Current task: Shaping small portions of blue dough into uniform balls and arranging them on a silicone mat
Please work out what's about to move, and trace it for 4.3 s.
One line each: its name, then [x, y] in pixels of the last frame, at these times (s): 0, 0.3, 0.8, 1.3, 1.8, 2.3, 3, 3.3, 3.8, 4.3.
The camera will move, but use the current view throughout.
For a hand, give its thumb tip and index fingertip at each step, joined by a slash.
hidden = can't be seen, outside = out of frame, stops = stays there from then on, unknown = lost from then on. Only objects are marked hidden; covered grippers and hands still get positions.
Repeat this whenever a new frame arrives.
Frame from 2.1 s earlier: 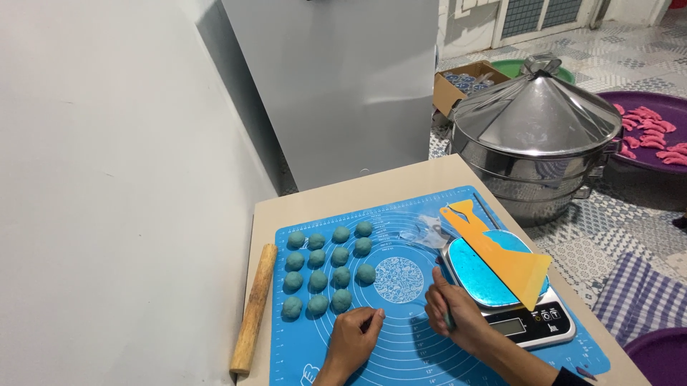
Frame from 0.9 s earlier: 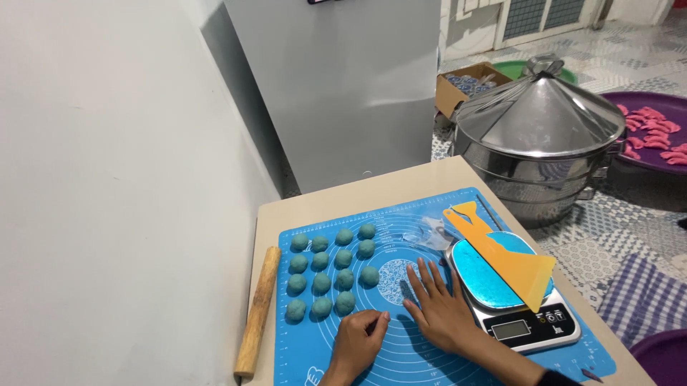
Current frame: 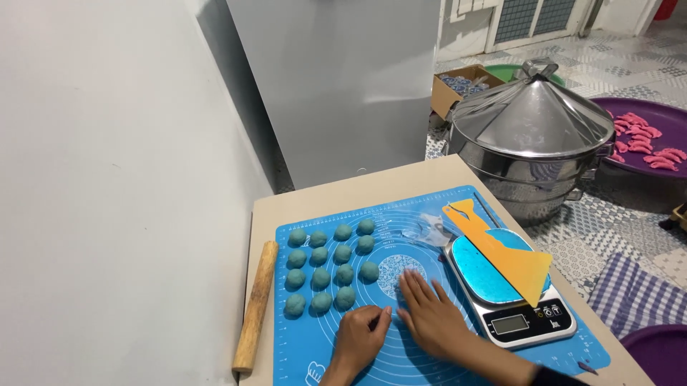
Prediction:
right hand: [398, 314]/[401, 279] [392, 323]/[394, 286] [407, 333]/[407, 296] outside/[403, 361] [389, 311]/[389, 279] outside/[415, 365] [395, 379]/[388, 353] [440, 378]/[418, 336] [392, 380]/[386, 348] [412, 328]/[414, 290]

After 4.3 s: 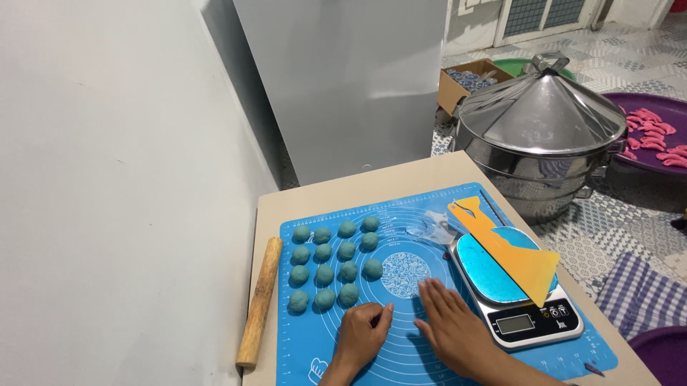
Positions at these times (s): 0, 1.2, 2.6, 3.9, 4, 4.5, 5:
right hand: [416, 324]/[418, 285] [386, 324]/[380, 292] [444, 368]/[429, 326] [401, 340]/[396, 300] [411, 380]/[396, 338] [411, 316]/[412, 282] outside/[436, 339]

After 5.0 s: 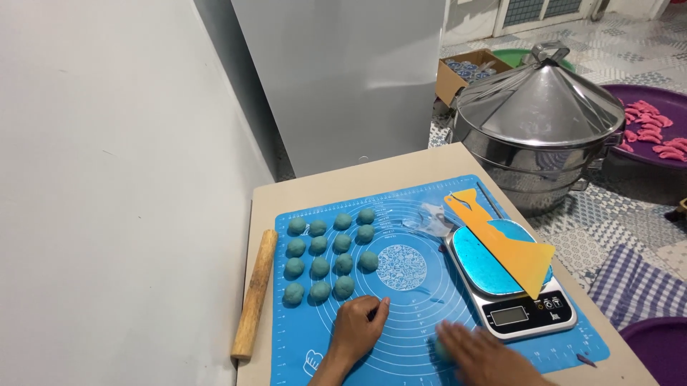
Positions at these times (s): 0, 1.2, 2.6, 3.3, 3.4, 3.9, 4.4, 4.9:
blue dough ball: [441, 348] [400, 297] [406, 318] [407, 315] [408, 315] [406, 316] [397, 313] [395, 316]
left hand: [388, 300]/[371, 322] [387, 298]/[390, 298] [390, 307]/[395, 304] [401, 316]/[400, 304] [404, 320]/[401, 307] [404, 318]/[404, 314] [393, 306]/[394, 299] [395, 309]/[395, 308]
right hand: [450, 384]/[432, 332] [399, 308]/[397, 284] [407, 326]/[393, 313] [409, 314]/[399, 307] [410, 314]/[401, 308] [407, 310]/[405, 309] [407, 309]/[396, 301] [402, 312]/[399, 309]

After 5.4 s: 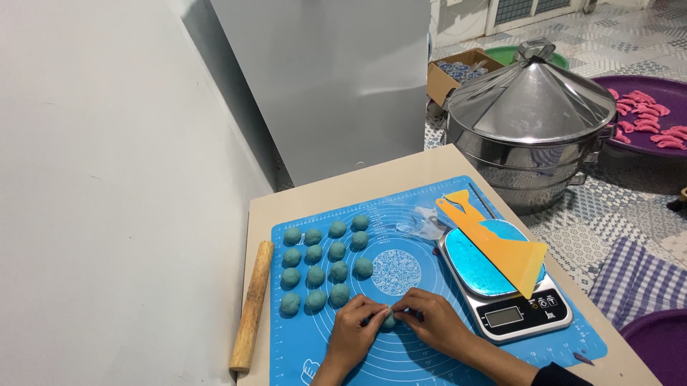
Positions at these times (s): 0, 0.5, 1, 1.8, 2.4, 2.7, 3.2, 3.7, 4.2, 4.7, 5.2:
blue dough ball: [389, 320] [387, 318] [390, 317] [392, 317] [393, 308] stops
left hand: [388, 312]/[390, 306] [384, 319]/[385, 309] [385, 313]/[385, 311] [391, 316]/[392, 306] [390, 310]/[393, 302] [392, 307]/[388, 289] [389, 308]/[389, 295] stops
right hand: [396, 317]/[390, 311] [393, 316]/[389, 309] [393, 311]/[393, 311] [401, 311]/[396, 307] [397, 304]/[385, 291] [397, 306]/[387, 289] [394, 311]/[388, 295] [395, 310]/[387, 291] [398, 311]/[387, 291] [396, 311]/[387, 294] [392, 314]/[387, 297]

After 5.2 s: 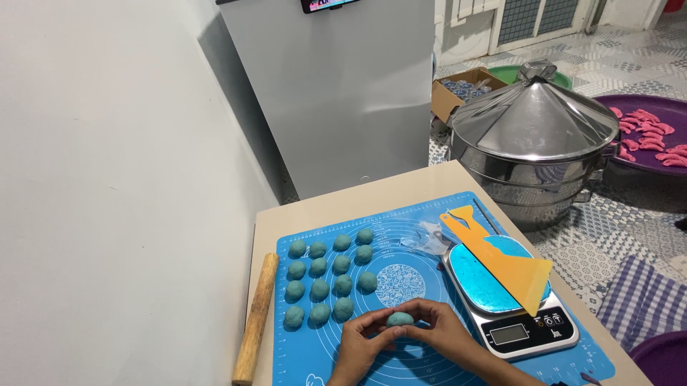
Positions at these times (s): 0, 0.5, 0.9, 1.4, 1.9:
left hand: [402, 328]/[398, 308] [399, 325]/[396, 308] stops
right hand: [398, 329]/[393, 311] [401, 326]/[396, 308] [401, 324]/[394, 311] [400, 322]/[394, 295] [398, 332]/[395, 295]

